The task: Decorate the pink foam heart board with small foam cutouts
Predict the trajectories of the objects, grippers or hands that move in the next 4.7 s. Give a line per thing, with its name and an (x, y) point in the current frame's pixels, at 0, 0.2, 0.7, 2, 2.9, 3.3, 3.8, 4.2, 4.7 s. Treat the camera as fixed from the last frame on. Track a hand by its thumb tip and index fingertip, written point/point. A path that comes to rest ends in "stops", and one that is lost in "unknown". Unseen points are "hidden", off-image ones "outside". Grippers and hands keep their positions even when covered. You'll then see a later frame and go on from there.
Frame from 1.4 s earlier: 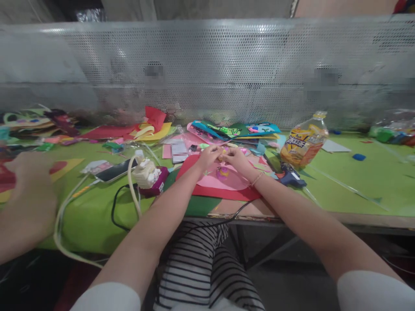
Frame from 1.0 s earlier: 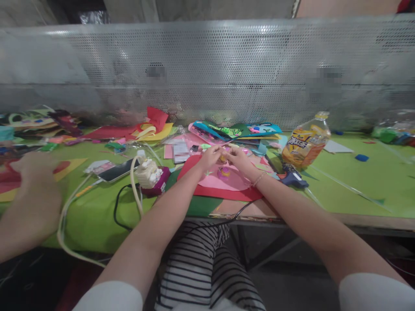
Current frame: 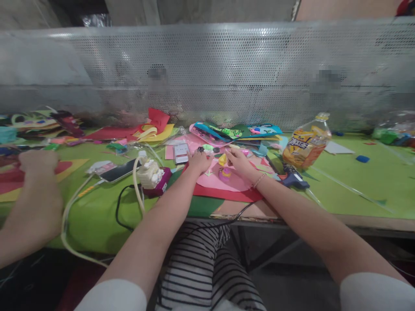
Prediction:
left hand: (213, 156)/(206, 156) (213, 158)/(209, 157) (227, 156)/(224, 161) (230, 153)/(226, 159) (227, 152)/(223, 156) (222, 149)/(217, 153) (224, 148)/(222, 154) (224, 156)/(223, 151) (227, 159)/(226, 151)
right hand: (223, 150)/(229, 159) (224, 150)/(229, 158) (225, 155)/(228, 160) (226, 152)/(229, 156) (226, 151)/(229, 157) (228, 151)/(232, 156) (228, 154)/(222, 152) (229, 156)/(225, 153) (229, 156)/(227, 156)

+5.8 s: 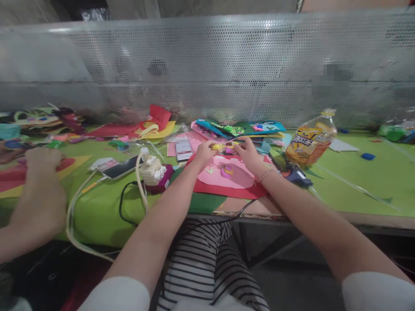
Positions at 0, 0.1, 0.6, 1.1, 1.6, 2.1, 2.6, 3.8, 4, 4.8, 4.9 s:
left hand: (217, 152)/(218, 147) (218, 152)/(218, 147) (225, 153)/(226, 148) (213, 150)/(212, 146) (215, 149)/(213, 147) stops
right hand: (234, 144)/(236, 141) (231, 148)/(231, 145) (232, 153)/(230, 152) (230, 150)/(228, 150) (226, 154)/(233, 154) (226, 154)/(227, 152) (226, 149)/(227, 150) (230, 145)/(229, 149) (230, 148)/(230, 146) (234, 143)/(233, 144) (231, 147)/(232, 144)

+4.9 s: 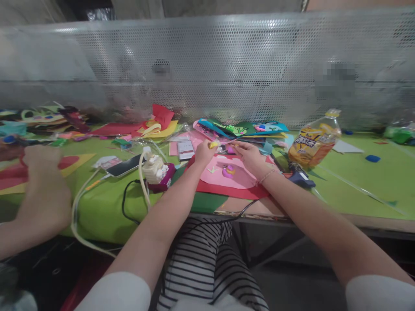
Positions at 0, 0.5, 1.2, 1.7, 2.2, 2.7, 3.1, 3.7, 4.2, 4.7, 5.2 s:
right hand: (233, 147)/(234, 143) (231, 150)/(232, 147) (234, 145)/(234, 149) (232, 147)/(233, 146) (231, 149)/(234, 147) (230, 150)/(231, 147) (231, 150)/(232, 146) (230, 151)/(230, 150) stops

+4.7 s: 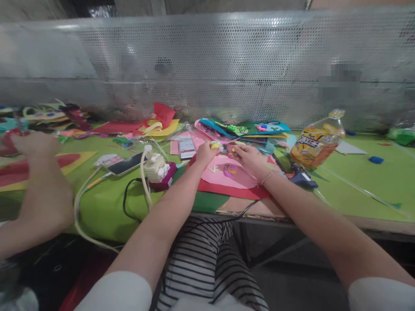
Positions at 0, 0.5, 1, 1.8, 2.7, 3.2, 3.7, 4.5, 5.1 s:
left hand: (218, 149)/(213, 148) (218, 148)/(213, 148) (218, 149)/(214, 148) (218, 149)/(213, 148) (218, 151)/(215, 150) (220, 150)/(217, 149) (226, 151)/(223, 151) (220, 147)/(220, 144) (216, 149)/(217, 149)
right hand: (232, 147)/(233, 149) (229, 152)/(230, 149) (230, 151)/(232, 150) (232, 149)/(233, 148) (231, 149)/(233, 146) (231, 152)/(231, 149) (234, 152)/(227, 148) (235, 148)/(230, 148) (236, 158)/(231, 157)

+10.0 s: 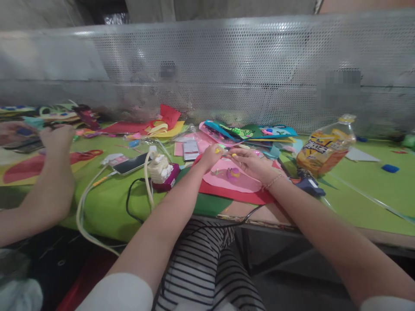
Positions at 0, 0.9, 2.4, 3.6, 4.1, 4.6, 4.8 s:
left hand: (222, 152)/(222, 153) (215, 148)/(215, 148) (221, 156)/(219, 150) (224, 143)/(220, 150) (216, 144)/(213, 150) unknown
right hand: (234, 157)/(234, 152) (234, 156)/(235, 153) (262, 168)/(263, 170) (238, 152)/(240, 150) (236, 155)/(238, 152) (237, 154)/(239, 154) (234, 157)/(237, 153)

